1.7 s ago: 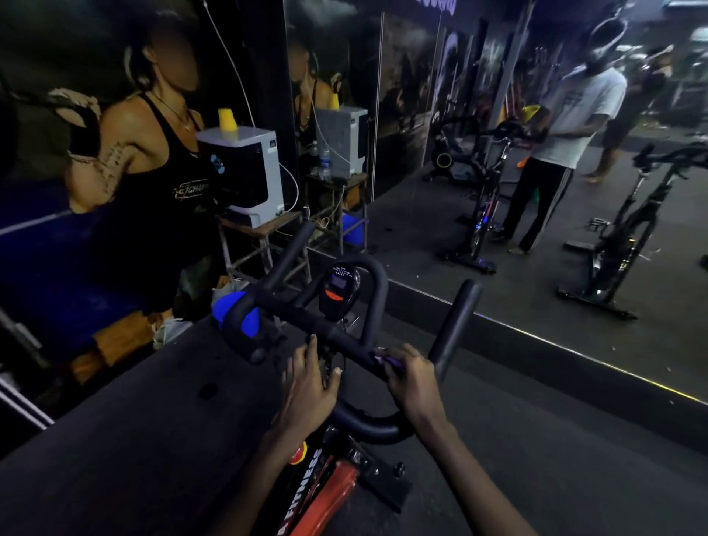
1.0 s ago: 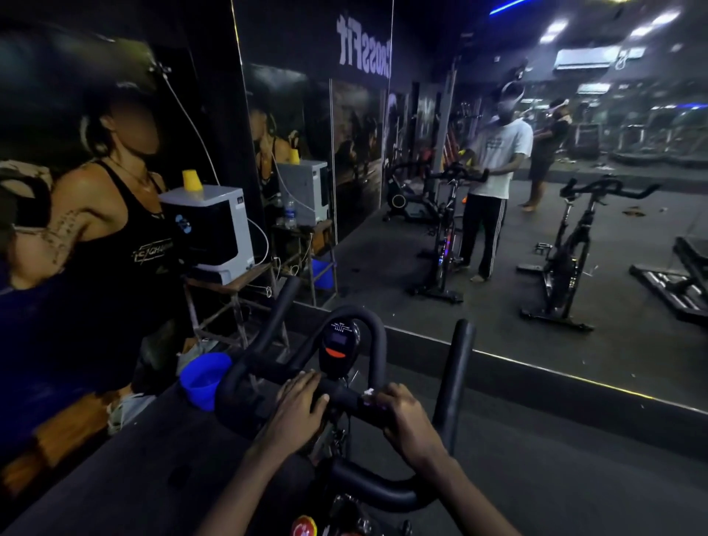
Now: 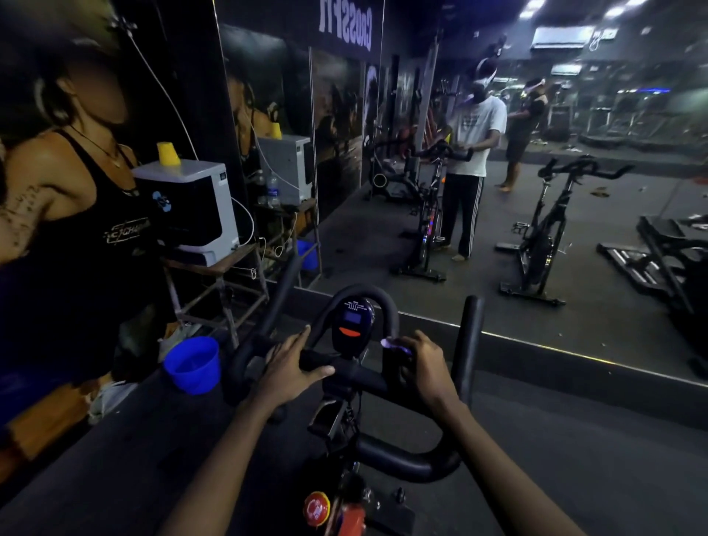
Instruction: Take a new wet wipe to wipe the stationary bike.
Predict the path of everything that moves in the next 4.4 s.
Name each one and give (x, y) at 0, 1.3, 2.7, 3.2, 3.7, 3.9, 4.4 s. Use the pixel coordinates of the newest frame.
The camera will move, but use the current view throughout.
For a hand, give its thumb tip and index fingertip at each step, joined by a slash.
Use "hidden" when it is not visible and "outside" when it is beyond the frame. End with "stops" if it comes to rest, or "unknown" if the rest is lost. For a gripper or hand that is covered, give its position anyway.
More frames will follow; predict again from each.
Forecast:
white wet wipe: (393, 346) hidden (308, 338) (329, 362) (332, 396) (329, 403) (353, 309)
left hand: (334, 366)/(305, 325) (326, 360)/(305, 319) (288, 365)/(278, 332) (288, 362)/(278, 331) (284, 365)/(271, 335) stops
right hand: (401, 361)/(388, 343) (364, 287)/(368, 291) (327, 369)/(309, 349) (327, 373)/(330, 371) (335, 401)/(331, 406) (334, 414)/(326, 418) (348, 331)/(347, 313)

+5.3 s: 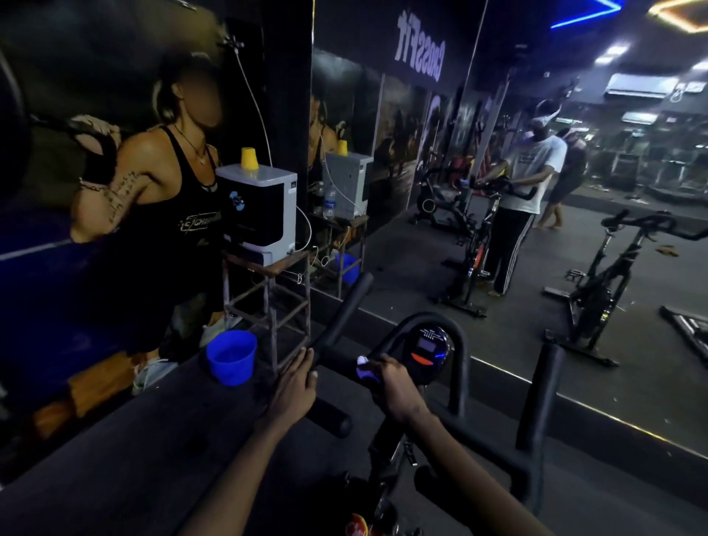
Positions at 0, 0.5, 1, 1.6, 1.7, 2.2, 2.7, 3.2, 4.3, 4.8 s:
white wet wipe: (366, 368) (337, 356) (332, 327) (331, 317) (336, 307) (355, 279) (354, 277) (350, 291) (307, 353) (303, 381)
left hand: (311, 371)/(308, 348) (304, 360)/(301, 346) (309, 358)/(307, 343) (319, 348)/(316, 333) (318, 348)/(315, 332) (327, 341)/(318, 327) (323, 341)/(319, 325) (305, 360)/(300, 350) (286, 396)/(286, 381) (287, 393)/(287, 379)
right hand: (370, 382)/(360, 376) (336, 359)/(330, 355) (338, 327)/(332, 328) (342, 316)/(339, 315) (344, 310)/(341, 309) (358, 284)/(360, 284) (360, 281)/(358, 278) (352, 302)/(350, 301) (316, 362)/(313, 362) (310, 391)/(303, 388)

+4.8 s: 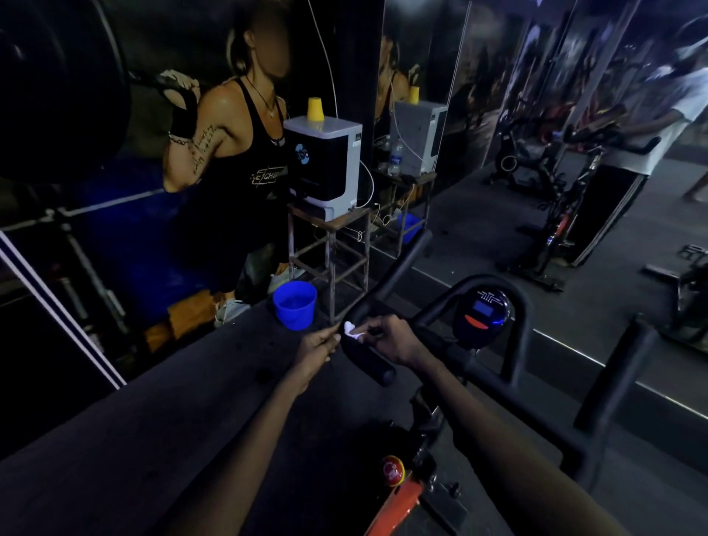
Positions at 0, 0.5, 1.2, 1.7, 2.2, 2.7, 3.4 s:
white wet wipe: (352, 330) (366, 355) (385, 373) (420, 423) outside outside outside
left hand: (337, 340)/(338, 326) (347, 339)/(340, 322) (348, 356)/(340, 341) (304, 429)/(305, 409) outside outside outside
right hand: (358, 341)/(352, 336) (374, 357)/(372, 359) (388, 376)/(393, 382) (420, 416)/(416, 420) outside outside outside

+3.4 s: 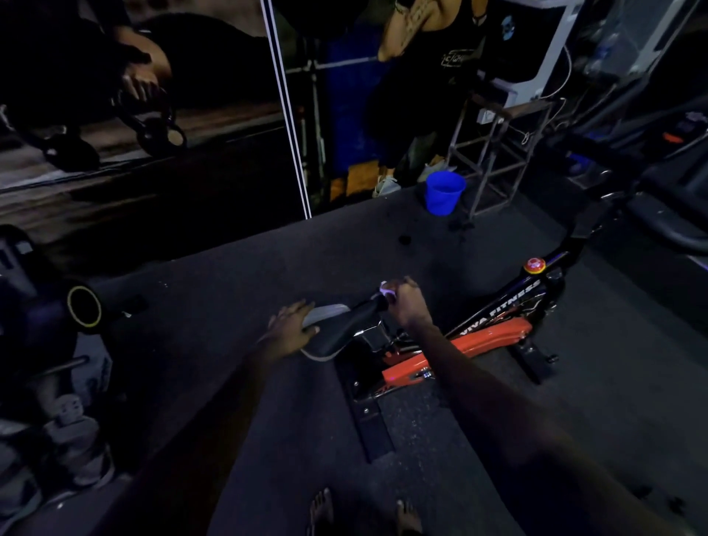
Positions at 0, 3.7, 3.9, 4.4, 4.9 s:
white wet wipe: (387, 291) (306, 325) (304, 311) (321, 292) (336, 293)
left hand: (317, 328)/(311, 301) (283, 299)/(291, 297) (266, 277)/(290, 295) (286, 292)/(293, 298) (303, 306)/(302, 288)
right hand: (390, 297)/(384, 298) (302, 326)/(305, 324) (303, 314)/(303, 317) (330, 299)/(326, 305) (342, 300)/(334, 297)

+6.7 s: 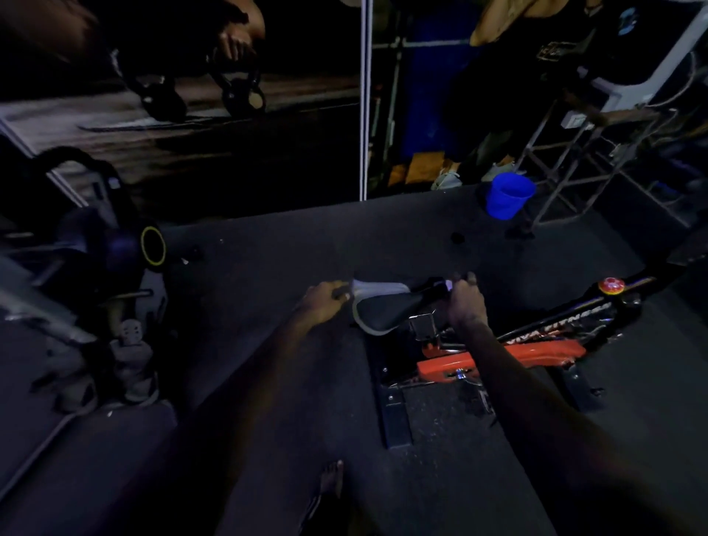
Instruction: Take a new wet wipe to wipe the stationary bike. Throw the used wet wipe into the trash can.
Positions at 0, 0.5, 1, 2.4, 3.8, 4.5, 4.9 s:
white wet wipe: (449, 285) (407, 304) (255, 364) outside outside outside outside
left hand: (347, 293)/(348, 280) (276, 360)/(278, 334) outside/(62, 518) outside outside unknown
right hand: (452, 297)/(448, 284) (406, 316)/(404, 313) (245, 399)/(255, 376) outside outside outside outside

